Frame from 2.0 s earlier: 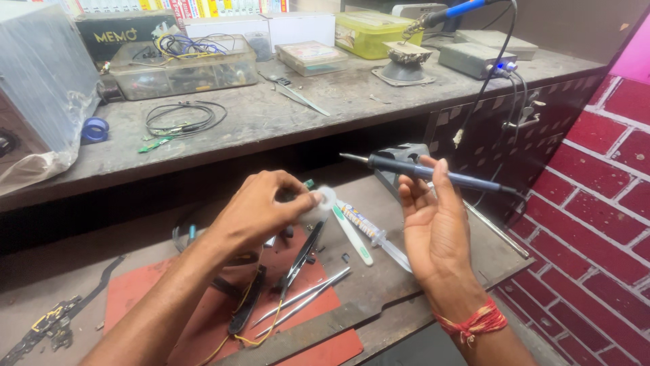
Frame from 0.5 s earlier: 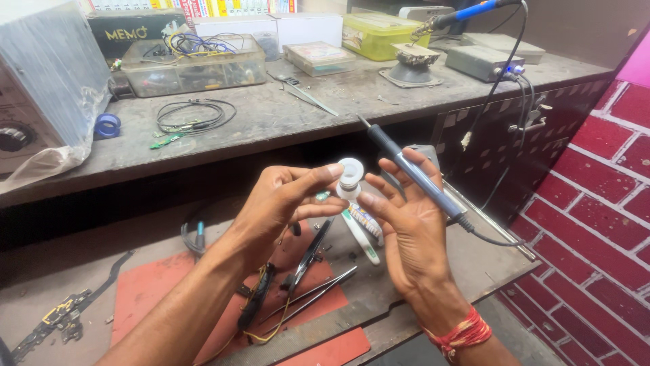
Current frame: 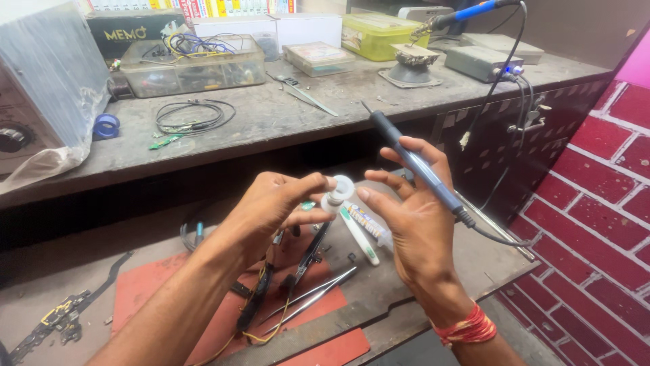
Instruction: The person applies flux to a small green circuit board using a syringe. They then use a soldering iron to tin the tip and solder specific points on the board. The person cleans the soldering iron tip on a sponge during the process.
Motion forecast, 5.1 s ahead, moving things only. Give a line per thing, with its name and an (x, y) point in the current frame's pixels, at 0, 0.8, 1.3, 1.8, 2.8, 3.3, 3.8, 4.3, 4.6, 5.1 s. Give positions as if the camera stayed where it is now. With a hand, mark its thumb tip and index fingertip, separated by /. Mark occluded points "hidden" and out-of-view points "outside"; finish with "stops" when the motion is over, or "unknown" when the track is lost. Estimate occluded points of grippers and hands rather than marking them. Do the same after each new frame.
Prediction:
blue-grey soldering iron: (416, 163) (406, 162) (402, 161) (400, 161) (405, 160) (430, 175) (449, 180) (475, 181) (526, 189) (541, 196)
white solder wire spool: (337, 194) (334, 198) (334, 207) (333, 209) (339, 200) (315, 200) stops
small green circuit board: (308, 205) (307, 206) (313, 195) (318, 184) (340, 164) (318, 167) (317, 169) (316, 165) (359, 160) (415, 132)
left hand: (326, 179)/(335, 192) (323, 178)/(326, 198) (328, 185)/(328, 200) (328, 190)/(326, 200) (343, 203)/(343, 172) (314, 193)/(318, 174) (318, 196)/(318, 176) (315, 187)/(315, 171) (344, 183)/(361, 171) (412, 159)/(414, 146)
right hand: (361, 196)/(400, 142) (358, 197)/(390, 141) (355, 199)/(385, 141) (357, 198)/(382, 142) (358, 190)/(387, 137) (416, 166)/(408, 155) (457, 167)/(436, 173) (463, 166)/(463, 170) (502, 174)/(504, 180) (523, 181)/(515, 184)

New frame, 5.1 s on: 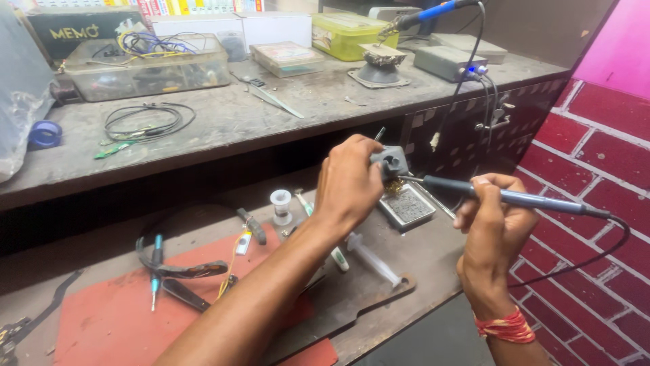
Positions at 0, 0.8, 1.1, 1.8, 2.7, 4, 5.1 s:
blue-grey soldering iron: (500, 195) (459, 182) (463, 182) (461, 189) (459, 189) (459, 188) (449, 193)
left hand: (377, 163)/(379, 149) (390, 163)/(383, 150) stops
right hand: (483, 181)/(475, 185) (422, 177)/(425, 179) (430, 173)/(432, 179) (428, 181)/(429, 187) (427, 179)/(428, 187) (430, 180)/(429, 187) (419, 181)/(422, 186)

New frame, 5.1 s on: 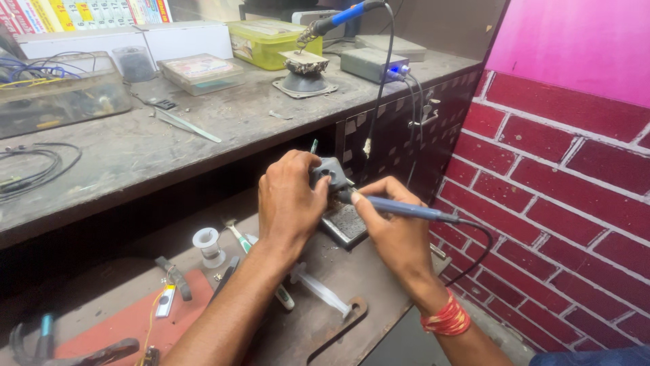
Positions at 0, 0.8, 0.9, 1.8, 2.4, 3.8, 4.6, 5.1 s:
blue-grey soldering iron: (388, 205) (394, 207) (387, 209) (436, 200) (442, 197) (395, 203) (399, 212) (399, 203)
left hand: (327, 177)/(317, 162) (325, 177)/(315, 164) (327, 176)/(316, 163) (326, 176)/(315, 163) (311, 174)/(314, 162) (319, 191)/(315, 166) stops
right hand: (356, 197)/(361, 201) (362, 197)/(362, 202) (358, 202)/(359, 205) (407, 185)/(402, 191) (435, 171)/(430, 206) (359, 201)/(361, 197) (362, 206)/(361, 205) (363, 199)/(361, 199)

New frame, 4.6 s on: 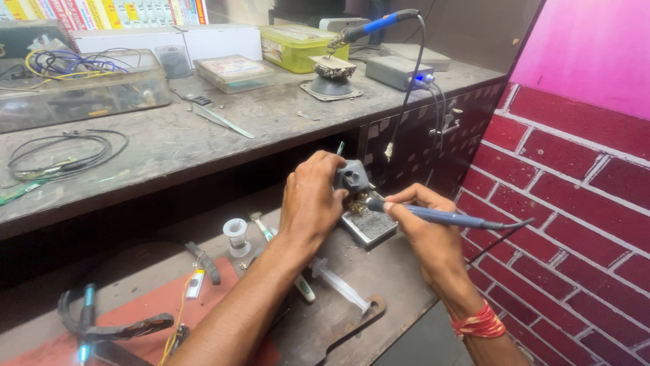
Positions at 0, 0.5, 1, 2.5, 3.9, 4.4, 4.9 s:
blue-grey soldering iron: (424, 213) (424, 206) (419, 207) (413, 211) (416, 216) (440, 216) (429, 213)
right hand: (387, 206)/(385, 205) (389, 199)/(387, 199) (384, 200)/(381, 203) (381, 203)/(377, 202) (381, 203)/(381, 204) (406, 204)/(403, 210) (392, 200)/(392, 203)

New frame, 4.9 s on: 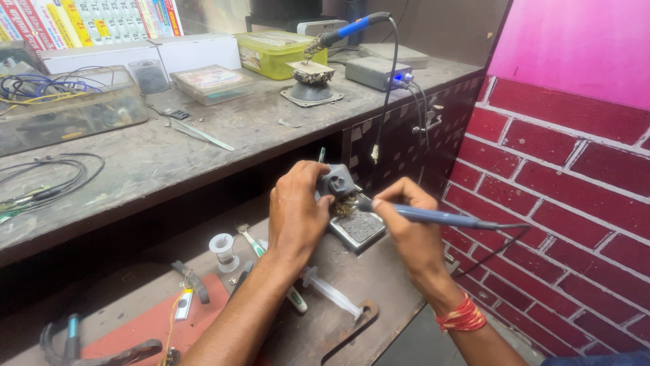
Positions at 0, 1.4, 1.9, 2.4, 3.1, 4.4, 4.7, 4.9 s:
blue-grey soldering iron: (414, 213) (450, 214) (418, 212) (418, 215) (422, 214) (432, 210) (412, 212) (412, 217)
right hand: (377, 203)/(377, 206) (444, 180)/(425, 203) (378, 196)/(382, 203) (375, 202)/(378, 210) (380, 199)/(384, 212) (399, 189)/(396, 206) (370, 199)/(373, 205) (370, 206)/(374, 212)

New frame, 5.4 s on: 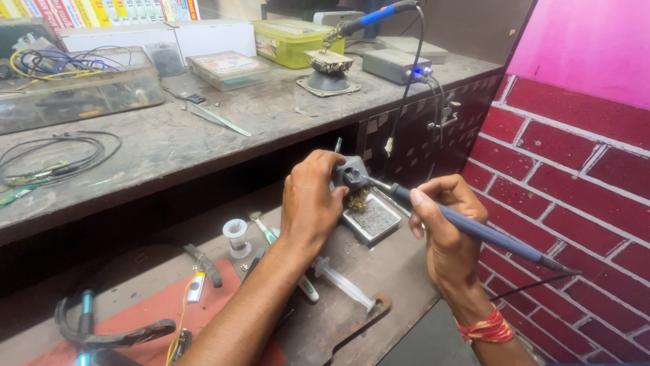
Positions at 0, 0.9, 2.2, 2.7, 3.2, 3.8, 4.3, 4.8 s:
blue-grey soldering iron: (457, 221) (448, 218) (377, 205) (355, 207) (355, 206) (352, 208) stops
small green circuit board: (338, 145) (337, 146) (227, 212) (221, 217) (233, 225) (233, 219) (224, 219) (219, 218)
left hand: (347, 188)/(341, 158) (347, 188)/(342, 158) (226, 237)/(227, 232) (210, 258)/(226, 231) (216, 286)/(231, 236) (217, 297)/(231, 232) (212, 288)/(225, 229) (211, 292)/(220, 231)
right hand: (417, 196)/(421, 195) (408, 211)/(428, 185) (331, 197)/(332, 199) (307, 213)/(309, 204) (324, 203)/(319, 206) (319, 206)/(313, 208) (318, 210)/(315, 215) (326, 205)/(323, 215)

